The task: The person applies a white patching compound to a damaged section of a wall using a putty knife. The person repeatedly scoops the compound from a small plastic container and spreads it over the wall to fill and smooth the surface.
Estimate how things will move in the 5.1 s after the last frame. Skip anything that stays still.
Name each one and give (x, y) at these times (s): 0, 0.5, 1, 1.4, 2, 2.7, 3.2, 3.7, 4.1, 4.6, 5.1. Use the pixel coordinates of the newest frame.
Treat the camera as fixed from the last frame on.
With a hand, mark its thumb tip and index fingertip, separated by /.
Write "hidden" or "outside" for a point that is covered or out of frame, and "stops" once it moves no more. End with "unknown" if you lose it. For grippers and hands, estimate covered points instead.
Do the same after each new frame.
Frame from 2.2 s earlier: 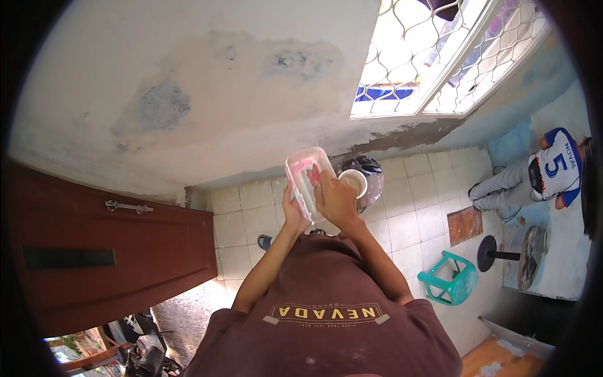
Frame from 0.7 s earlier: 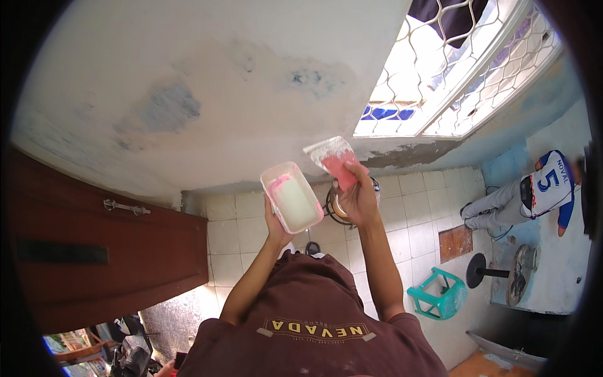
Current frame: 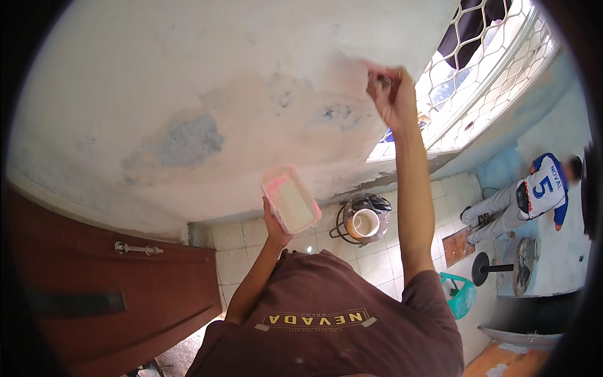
pink rectangular plastic container: (290, 200) (297, 195) (303, 192) (300, 194) (308, 188) (308, 191) (308, 193) (307, 191) (301, 193) (298, 194) (294, 192)
red plastic putty scraper: (369, 66) (372, 28) (359, 62) (381, 83) (371, 77) (403, 50) (362, 61) (341, 115) (397, 35) (330, 103) (389, 106)
left hand: (264, 198)/(287, 188) (271, 190)/(295, 184) (278, 187)/(299, 178) (275, 190)/(295, 181) (283, 188)/(303, 178) unknown
right hand: (390, 69)/(369, 66) (392, 33)/(372, 29) (376, 60)/(357, 56) (396, 83)/(383, 82) (386, 77)/(374, 77) (420, 58)/(405, 53) (379, 60)/(359, 55) (352, 110)/(334, 112) (418, 49)/(404, 41) (339, 103)/(324, 101) (394, 102)/(388, 106)

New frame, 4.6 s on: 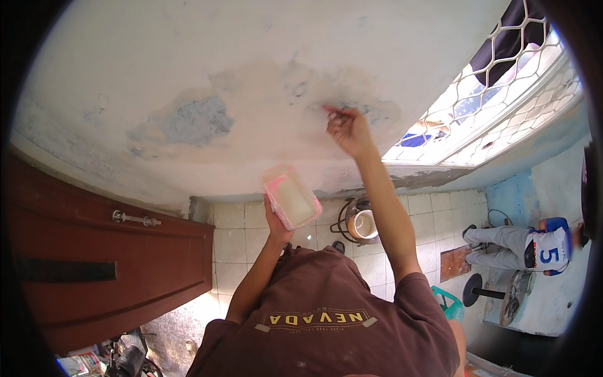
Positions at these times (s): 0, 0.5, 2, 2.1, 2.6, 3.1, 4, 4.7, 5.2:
pink rectangular plastic container: (291, 198) (287, 196) (310, 192) (311, 190) (305, 192) (310, 198) (321, 196) (337, 210) (337, 218)
red plastic putty scraper: (334, 110) (397, 122) (393, 128) (399, 105) (378, 137) (426, 97) (403, 130) (375, 150) (444, 114)
left hand: (265, 195)/(283, 183) (260, 194)/(279, 182) (285, 188)/(300, 176) (286, 186)/(303, 174) (280, 188)/(297, 177) (285, 194)/(303, 184) (297, 197)/(312, 184) (317, 214)/(328, 200) (317, 224)/(329, 208)
right hand: (344, 111)/(328, 107) (403, 118)/(395, 122) (407, 125)/(389, 120) (411, 104)/(392, 99) (385, 134)/(370, 136) (442, 97)/(419, 92) (407, 125)/(392, 123) (380, 148)/(368, 148) (448, 113)/(440, 112)

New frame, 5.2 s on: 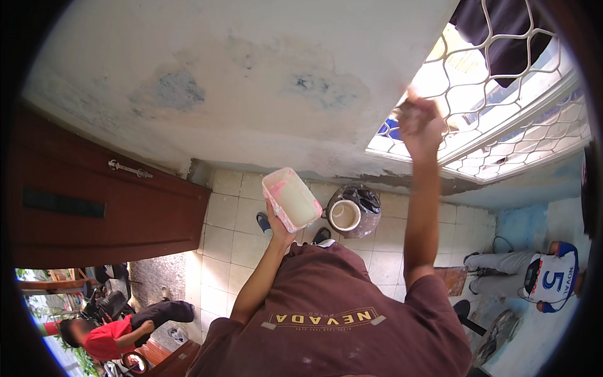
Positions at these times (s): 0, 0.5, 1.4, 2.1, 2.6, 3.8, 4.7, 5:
pink rectangular plastic container: (291, 199) (290, 200) (264, 177) (247, 166) (249, 170) (255, 170) (238, 168) (245, 168)
red plastic putty scraper: (417, 98) (378, 72) (344, 32) (346, 122) (330, 123) (346, 78) (355, 94) (341, 103)
left hand: (267, 199)/(287, 186) (265, 201)/(283, 189) (240, 174)/(259, 164) (224, 161)/(245, 154) (227, 166)/(247, 158) (232, 167)/(251, 157) (217, 165)/(235, 155) (222, 165)/(241, 156)
right hand: (425, 99)/(410, 95) (398, 73)/(384, 67) (367, 32)/(352, 35) (352, 116)/(345, 122) (350, 118)/(336, 122) (355, 72)/(351, 79) (370, 83)/(361, 88) (357, 100)/(355, 95)

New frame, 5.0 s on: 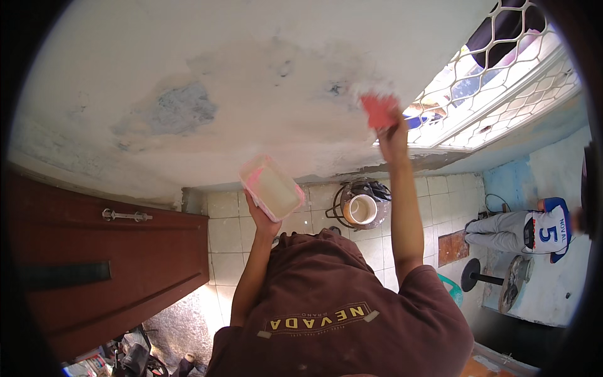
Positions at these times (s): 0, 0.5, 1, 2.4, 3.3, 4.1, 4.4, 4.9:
pink rectangular plastic container: (272, 188) (279, 196) (329, 187) (379, 185) (380, 189) (373, 195) (371, 192) (369, 187)
red plastic putty scraper: (377, 107) (386, 117) (405, 169) (397, 182) (400, 180) (391, 189) (390, 184) (381, 180)
left hand: (246, 190)/(263, 176) (255, 198)/(272, 182) (308, 182)/(329, 176) (365, 180)/(378, 171) (362, 183)/(375, 175) (355, 189)/(369, 181) unknown
right hand: (393, 105)/(389, 100) (390, 113)/(387, 117) (410, 178)/(409, 170) (401, 192)/(399, 179) (403, 187)/(402, 183) (394, 196)/(393, 177) (392, 193)/(394, 172) (388, 190)/(388, 171)

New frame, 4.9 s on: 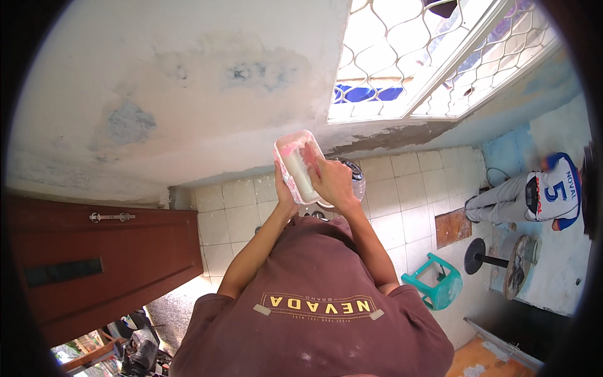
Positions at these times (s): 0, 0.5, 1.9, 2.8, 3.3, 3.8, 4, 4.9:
pink rectangular plastic container: (301, 166) (304, 168) (296, 174) (239, 180) (230, 181) (204, 177) (202, 175) (200, 184)
red plastic putty scraper: (306, 157) (315, 152) (304, 162) (238, 173) (215, 179) (207, 169) (188, 163) (187, 10)
left hand: (277, 162)/(299, 152) (280, 162)/(302, 153) (271, 170)/(291, 160) (217, 177)/(239, 168) (207, 180)/(228, 167) (181, 177)/(206, 160) (178, 177)/(200, 160) unknown
right hand: (315, 167)/(315, 147) (319, 163)/(320, 140) (304, 173)/(308, 151) (243, 182)/(249, 180) (220, 188)/(229, 188) (215, 175)/(215, 168) (194, 163)/(189, 160) (208, 15)/(191, 7)

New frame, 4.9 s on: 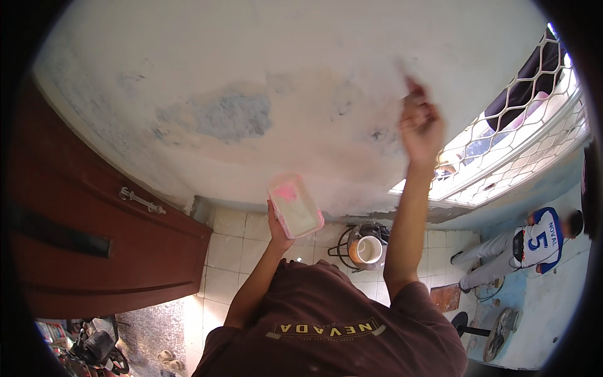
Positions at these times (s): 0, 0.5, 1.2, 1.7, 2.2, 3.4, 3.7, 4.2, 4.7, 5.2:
pink rectangular plastic container: (297, 209) (292, 213) (297, 212) (300, 214) (315, 210) (274, 212) (268, 215) (275, 213) (279, 209) (298, 219)
red plastic putty scraper: (411, 83) (449, 70) (444, 76) (423, 84) (323, 119) (346, 117) (413, 63) (367, 109) (333, 158) (455, 102)
right hand: (426, 102)/(414, 84) (463, 93)/(457, 73) (449, 95)/(443, 81) (435, 98)/(430, 90) (340, 119)/(329, 111) (360, 118)/(347, 111) (431, 82)/(420, 63) (379, 111)/(371, 103) (340, 161)/(330, 158) (462, 118)/(454, 103)

